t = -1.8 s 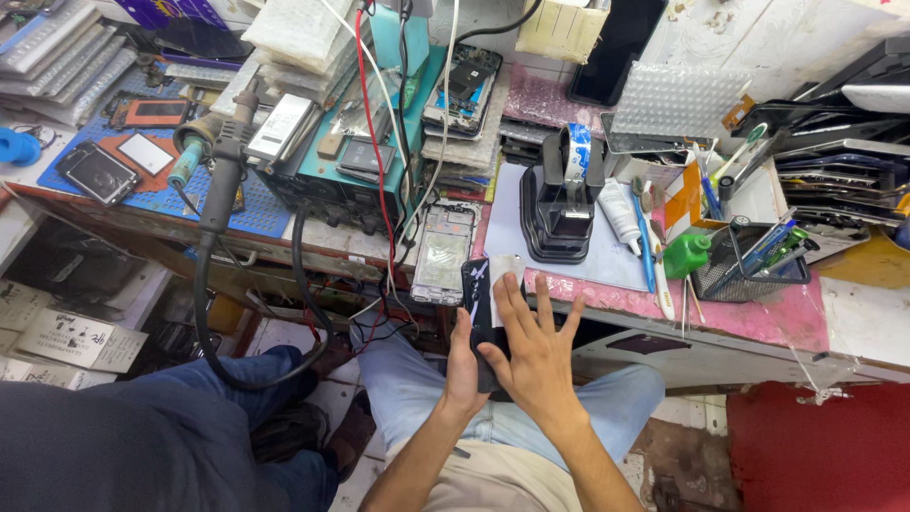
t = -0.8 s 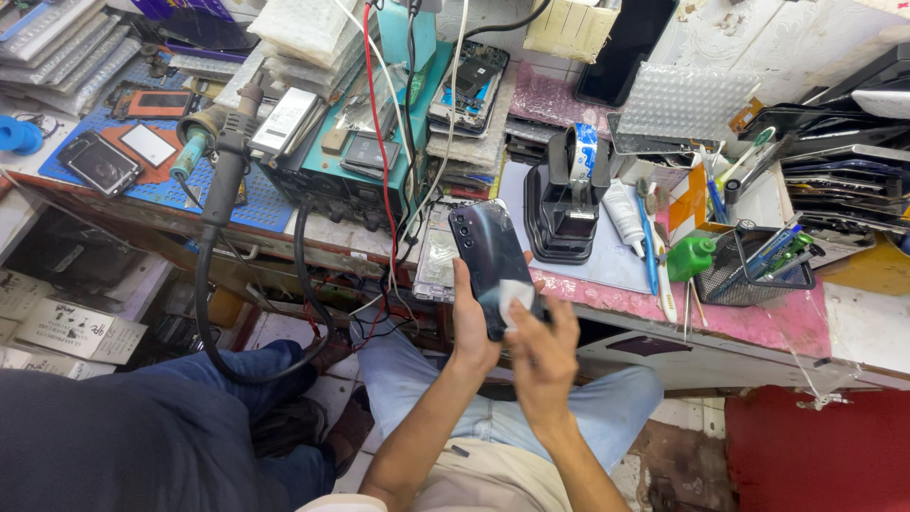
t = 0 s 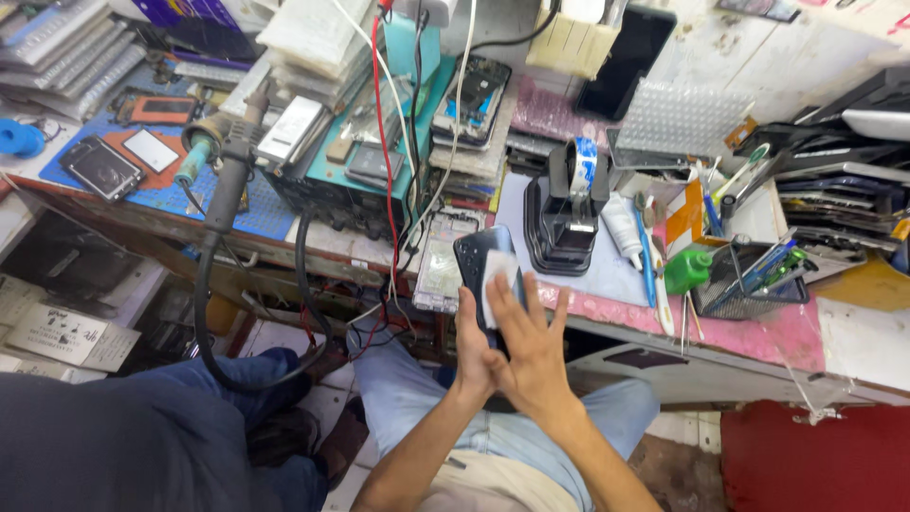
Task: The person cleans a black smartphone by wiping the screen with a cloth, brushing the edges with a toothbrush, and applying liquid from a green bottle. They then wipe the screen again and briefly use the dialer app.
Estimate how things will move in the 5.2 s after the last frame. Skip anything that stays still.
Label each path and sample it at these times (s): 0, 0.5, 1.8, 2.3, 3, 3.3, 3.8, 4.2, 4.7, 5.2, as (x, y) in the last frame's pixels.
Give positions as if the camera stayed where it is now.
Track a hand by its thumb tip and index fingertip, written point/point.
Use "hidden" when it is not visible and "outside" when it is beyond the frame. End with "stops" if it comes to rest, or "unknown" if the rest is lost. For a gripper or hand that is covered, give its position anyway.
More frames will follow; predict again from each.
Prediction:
black smartphone: (491, 284) (506, 292) (519, 292) (541, 293) (576, 265) (577, 261) (580, 260) (584, 259) (585, 256) (579, 260)
small white cloth: (499, 282) (520, 309) (655, 213) stops
left hand: (458, 287)/(498, 267) (469, 286)/(522, 277) (481, 271)/(530, 267) (565, 312)/(517, 260) (543, 339)/(535, 311) (566, 345)/(566, 312) (563, 304)/(570, 257) (559, 332)/(565, 284) (565, 352)/(572, 310) (518, 247)/(553, 227)
right hand: (482, 339)/(495, 274) (510, 363)/(509, 315) (568, 319)/(599, 276) (569, 303)/(525, 289) (618, 255)/(552, 245) (617, 252)/(559, 237) (621, 252)/(565, 235) (627, 249)/(567, 233) (631, 246)/(563, 230) (640, 251)/(564, 243)

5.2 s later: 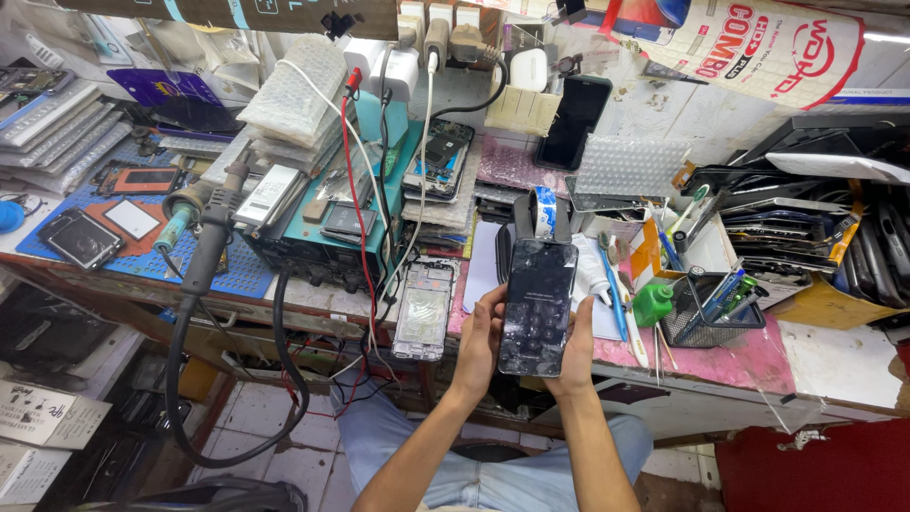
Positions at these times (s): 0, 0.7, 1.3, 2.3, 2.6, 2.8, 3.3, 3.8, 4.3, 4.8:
black smartphone: (537, 307) (522, 292) (529, 298) (527, 307) (527, 325) (532, 340) (535, 357) (536, 364) (539, 364) (541, 359)
left hand: (479, 298)/(512, 278) (479, 282)/(541, 285) (484, 285)/(541, 285) (480, 300)/(523, 295) (485, 326)/(529, 317) (489, 341)/(534, 329) (487, 360)/(539, 342) (490, 369)/(534, 342) (494, 371)/(538, 347) (493, 357)/(537, 354)
right hand: (591, 296)/(524, 291) (511, 386)/(526, 345) (506, 378)/(533, 344) (498, 352)/(514, 319) (526, 324)/(551, 290) (536, 323)/(558, 271) (543, 350)/(552, 306) (544, 355)/(556, 316) (544, 353)/(556, 315) (547, 340)/(572, 291)

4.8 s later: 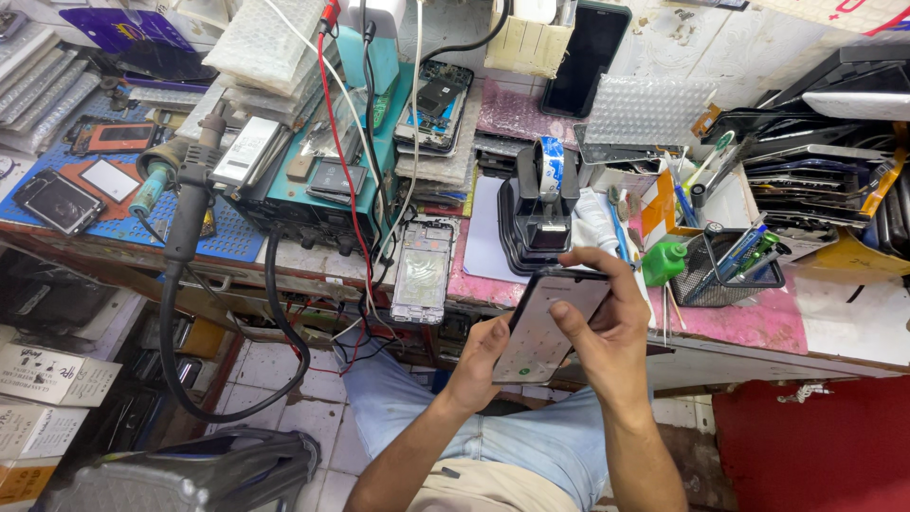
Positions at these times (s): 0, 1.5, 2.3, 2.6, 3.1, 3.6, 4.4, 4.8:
black smartphone: (547, 326) (533, 337) (536, 340) stops
left hand: (495, 325)/(543, 318) (510, 287)/(505, 281) (517, 298)/(514, 271) (520, 307)/(518, 275) (515, 299)/(513, 277) (516, 311)/(516, 291) (514, 300)/(509, 288) (521, 303)/(518, 276)
right hand: (554, 307)/(583, 253) (574, 337)/(537, 308) (578, 336)/(534, 311) (579, 339)/(538, 315) (577, 340)/(542, 321) (579, 343)/(545, 319) stops

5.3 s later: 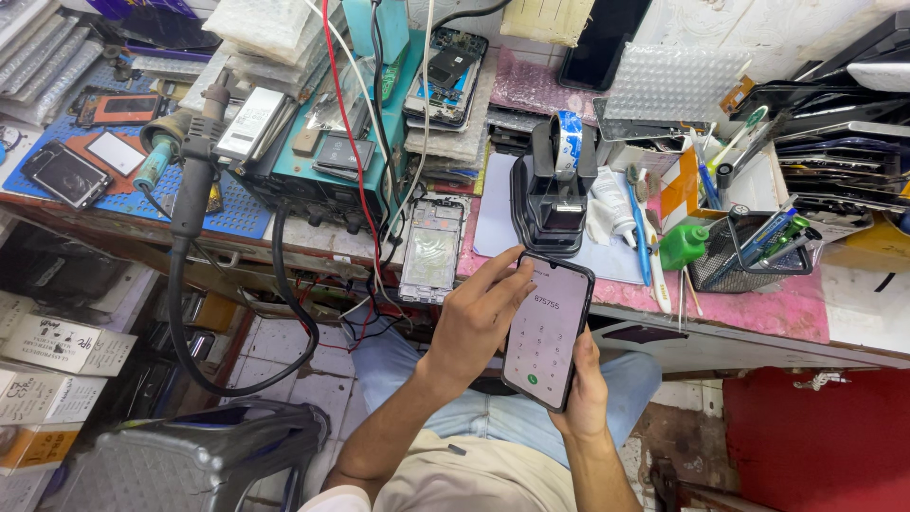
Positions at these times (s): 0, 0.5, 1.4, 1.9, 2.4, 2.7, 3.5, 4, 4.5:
black smartphone: (547, 331) (544, 331) (541, 329) (545, 329) (541, 332) (537, 335) (529, 335) (556, 296) (522, 319)
left hand: (530, 290)/(529, 262) (522, 284)/(523, 261) (521, 286)/(516, 274) (513, 279)/(508, 269) (468, 261)/(457, 245) (488, 255)/(496, 255) (483, 274)/(511, 263) (507, 340)/(499, 312) (511, 289)/(515, 275)
right hand: (590, 337)/(558, 299) (586, 334)/(553, 300) (579, 334)/(549, 297) (589, 330)/(552, 298) (593, 323)/(521, 302) (587, 326)/(519, 307) (577, 324)/(516, 308) (599, 294)/(546, 272) (543, 308)/(529, 296)

